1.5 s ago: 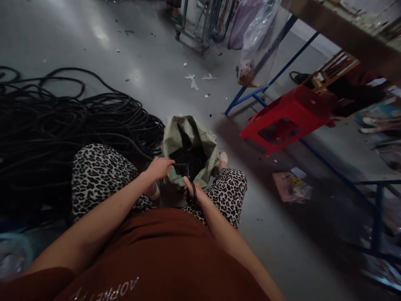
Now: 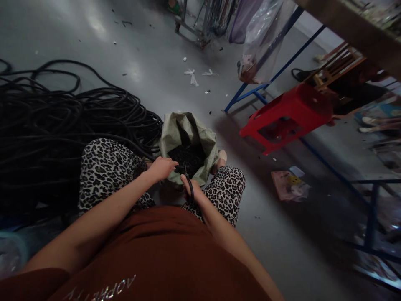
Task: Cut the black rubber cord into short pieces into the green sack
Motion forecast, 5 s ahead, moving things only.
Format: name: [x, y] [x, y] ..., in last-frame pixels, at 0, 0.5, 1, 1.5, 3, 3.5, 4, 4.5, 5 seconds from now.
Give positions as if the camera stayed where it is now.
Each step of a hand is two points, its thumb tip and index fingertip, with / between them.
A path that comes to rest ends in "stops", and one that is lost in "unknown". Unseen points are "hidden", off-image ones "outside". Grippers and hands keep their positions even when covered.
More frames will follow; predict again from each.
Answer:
left hand: [174, 168]/[178, 165] [175, 167]/[179, 164] [175, 168]/[178, 166] [175, 167]/[177, 164] [178, 170]/[180, 167] [180, 169]/[182, 166] [173, 168]/[175, 165] [170, 169]/[172, 167] [169, 165]/[170, 163]

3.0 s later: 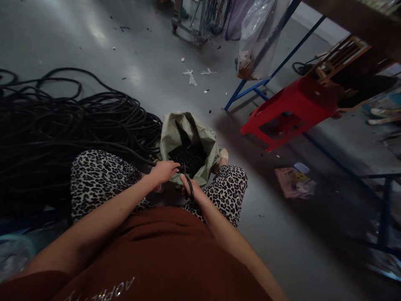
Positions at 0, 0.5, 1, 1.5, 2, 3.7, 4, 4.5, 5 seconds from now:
left hand: [178, 170]/[180, 167] [179, 169]/[182, 166] [173, 168]/[175, 165] [170, 169]/[172, 167] [168, 166]/[170, 163] [171, 168]/[173, 166] stops

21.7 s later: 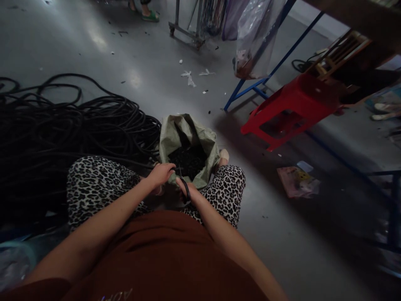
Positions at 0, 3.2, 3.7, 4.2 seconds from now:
black-handled scissors: [183, 181] [217, 163] [217, 166] [201, 171]
long black rubber cord: [147, 167] [135, 127] [131, 143] [146, 144]
left hand: [173, 171]/[176, 168] [41, 89]/[46, 93] [119, 78]/[119, 78] [122, 117]/[117, 113]
right hand: [176, 179]/[177, 191] [223, 156]/[209, 161] [214, 159]/[210, 166] [194, 167]/[195, 176]

